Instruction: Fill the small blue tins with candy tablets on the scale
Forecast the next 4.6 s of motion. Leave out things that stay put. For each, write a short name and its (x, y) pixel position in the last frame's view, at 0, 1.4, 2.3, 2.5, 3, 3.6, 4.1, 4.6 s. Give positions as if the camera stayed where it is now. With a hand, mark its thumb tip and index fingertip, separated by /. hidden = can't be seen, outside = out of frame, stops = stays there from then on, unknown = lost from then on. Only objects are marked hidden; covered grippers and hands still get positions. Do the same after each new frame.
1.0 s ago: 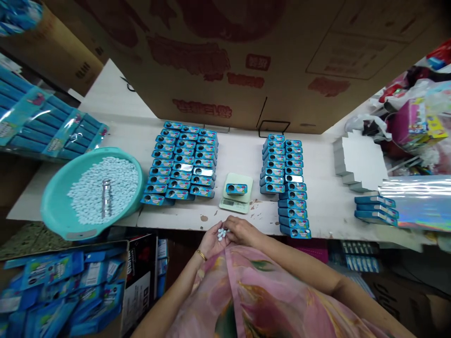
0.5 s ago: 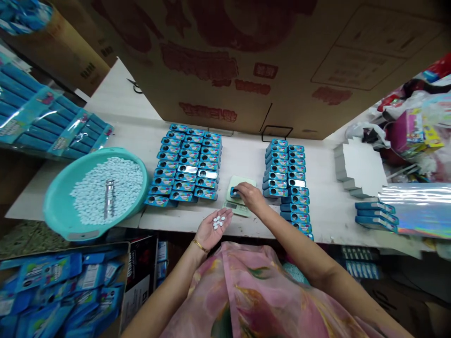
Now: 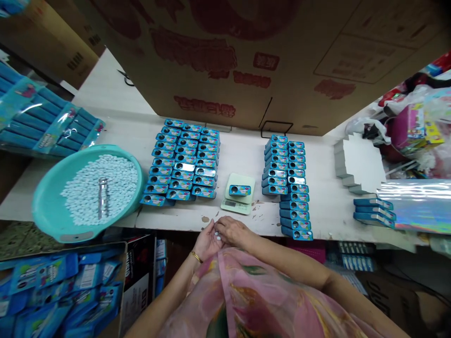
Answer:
small blue tin: (240, 191) (240, 191) (240, 191) (240, 191) (240, 191) (231, 199) (174, 204) (174, 204)
handful of white candy tablets: (218, 236) hidden (224, 213) (215, 215) (192, 221) (161, 229) (172, 217) (182, 225)
left hand: (215, 220)/(223, 219) (219, 219)/(225, 218) (224, 215)/(225, 206) (230, 228)/(231, 218) (223, 227)/(223, 220) (161, 224)/(163, 218) (171, 212)/(170, 211) (183, 221)/(182, 217)
right hand: (219, 235)/(216, 232) (223, 231)/(218, 225) (238, 203)/(233, 200) (229, 234)/(225, 231) (235, 202)/(231, 199) (236, 204)/(233, 195) (190, 215)/(186, 213) (278, 193)/(275, 187)

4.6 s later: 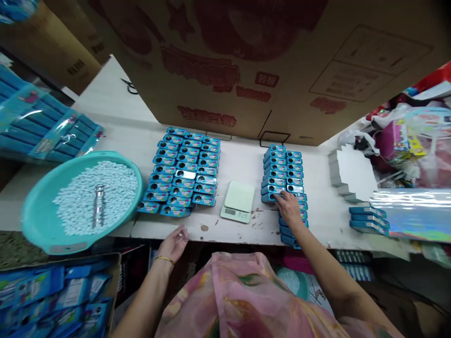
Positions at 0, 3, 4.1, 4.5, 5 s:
small blue tin: (274, 197) (240, 200) stops
handful of white candy tablets: (180, 235) (210, 241) (205, 240) (216, 229) (218, 218)
left hand: (182, 230)/(181, 227) (211, 232)/(216, 224) (205, 229)/(208, 226) (217, 219)/(220, 216) (217, 210)/(221, 206)
right hand: (277, 201)/(274, 195) (219, 245)/(214, 240) (213, 234)/(208, 231) (223, 228)/(218, 226) (237, 199)/(232, 196)

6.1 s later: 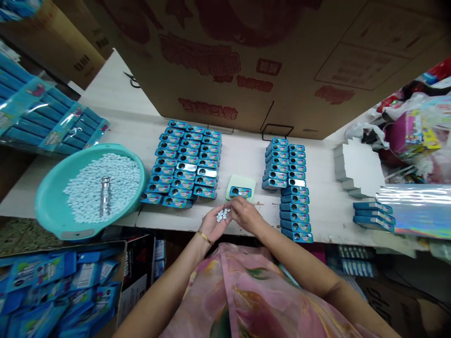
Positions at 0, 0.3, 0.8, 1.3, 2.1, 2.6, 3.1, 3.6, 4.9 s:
handful of white candy tablets: (223, 215) (220, 211) (218, 225) (218, 231) (218, 229) (220, 233) (222, 207) hidden hidden
left hand: (224, 205)/(228, 202) (222, 202)/(227, 199) (221, 212)/(227, 209) (221, 219)/(225, 220) (220, 215)/(227, 212) (223, 219)/(227, 220) (225, 197)/(230, 192) (217, 211)/(229, 208) (211, 214)/(220, 213)
right hand: (232, 210)/(227, 207) (241, 195)/(235, 193) (224, 225)/(217, 219) (225, 229)/(224, 229) (225, 229)/(218, 222) (228, 232)/(224, 229) (238, 193)/(233, 190) (220, 233)/(212, 227) (240, 191)/(235, 190)

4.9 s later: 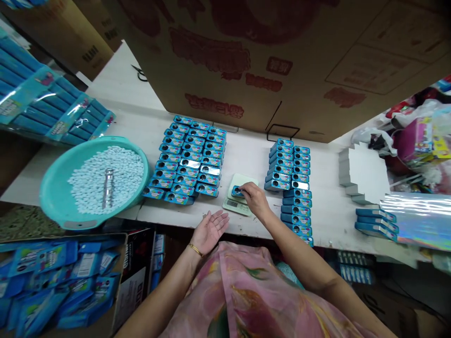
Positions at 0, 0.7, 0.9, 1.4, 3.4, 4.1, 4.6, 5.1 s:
small blue tin: (241, 192) (241, 192) (241, 192) (243, 192) (202, 199) stops
small blue tin: (278, 185) (278, 185) (278, 185) (278, 185) (253, 191) (245, 191) stops
handful of white candy tablets: hidden hidden hidden hidden (115, 199) (211, 233) (219, 225) (231, 206)
left hand: (212, 212)/(221, 212) (189, 220)/(192, 216) (185, 222)/(189, 217) (181, 223)/(184, 219) (113, 190)/(116, 193) (215, 220)/(222, 214) (222, 214)/(225, 213) (231, 197)/(234, 193)
right hand: (243, 191)/(238, 190) (248, 192)/(244, 191) (246, 191)/(241, 191) (251, 195)/(252, 183) (263, 196)/(257, 195) (217, 231)/(213, 224) (226, 225)/(222, 220) (242, 197)/(236, 196)

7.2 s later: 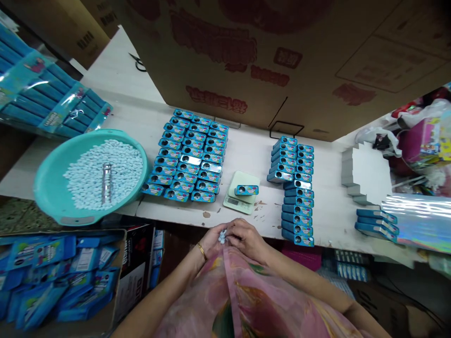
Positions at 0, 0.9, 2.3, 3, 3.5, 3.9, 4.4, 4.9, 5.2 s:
small blue tin: (247, 190) (238, 198) (249, 189) (249, 188) (246, 144) (236, 135) stops
small blue tin: (281, 176) (281, 176) (281, 176) (281, 176) (281, 176) (281, 176) (269, 179) (248, 188) (248, 188)
handful of white candy tablets: (223, 237) (215, 215) (199, 227) (199, 223) (188, 221) (190, 223) (204, 227) (207, 232) (212, 238)
left hand: (231, 226)/(230, 227) (217, 203)/(219, 205) (204, 217)/(206, 215) (201, 216)/(206, 208) (189, 214)/(192, 205) (192, 216)/(195, 208) (208, 218)/(212, 212) (212, 221)/(215, 215) (217, 231)/(220, 221)
right hand: (229, 237)/(225, 239) (244, 204)/(240, 191) (271, 190)/(274, 180) (253, 195)/(257, 176) (249, 147)/(248, 139) (269, 147)/(266, 145) (272, 182)/(270, 182) (217, 223)/(216, 220) (218, 233)/(215, 231)

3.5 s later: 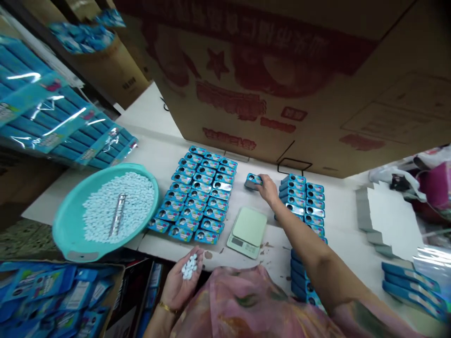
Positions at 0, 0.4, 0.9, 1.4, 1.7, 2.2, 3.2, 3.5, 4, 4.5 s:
small blue tin: (254, 181) (245, 171) stops
small blue tin: (293, 209) (293, 209) (278, 222) (254, 232) stops
handful of white candy tablets: (190, 267) (191, 268) (205, 278) (208, 285) (212, 293) (218, 283) (216, 285) (218, 283) stops
left hand: (191, 258)/(195, 246) (194, 261)/(198, 249) (210, 267)/(215, 258) (215, 271)/(218, 263) (219, 283)/(223, 270) (224, 276)/(231, 260) (221, 272)/(229, 262) (221, 266)/(229, 262) (222, 265)/(231, 263) (225, 264)/(234, 260)
right hand: (257, 185)/(257, 176) (277, 187)/(274, 184) (281, 227)/(278, 226) (220, 275)/(219, 270) (220, 288)/(217, 283) (243, 260)/(238, 254) (258, 243)/(252, 234) (231, 274)/(226, 264) (225, 285)/(223, 280) (230, 286)/(226, 283)

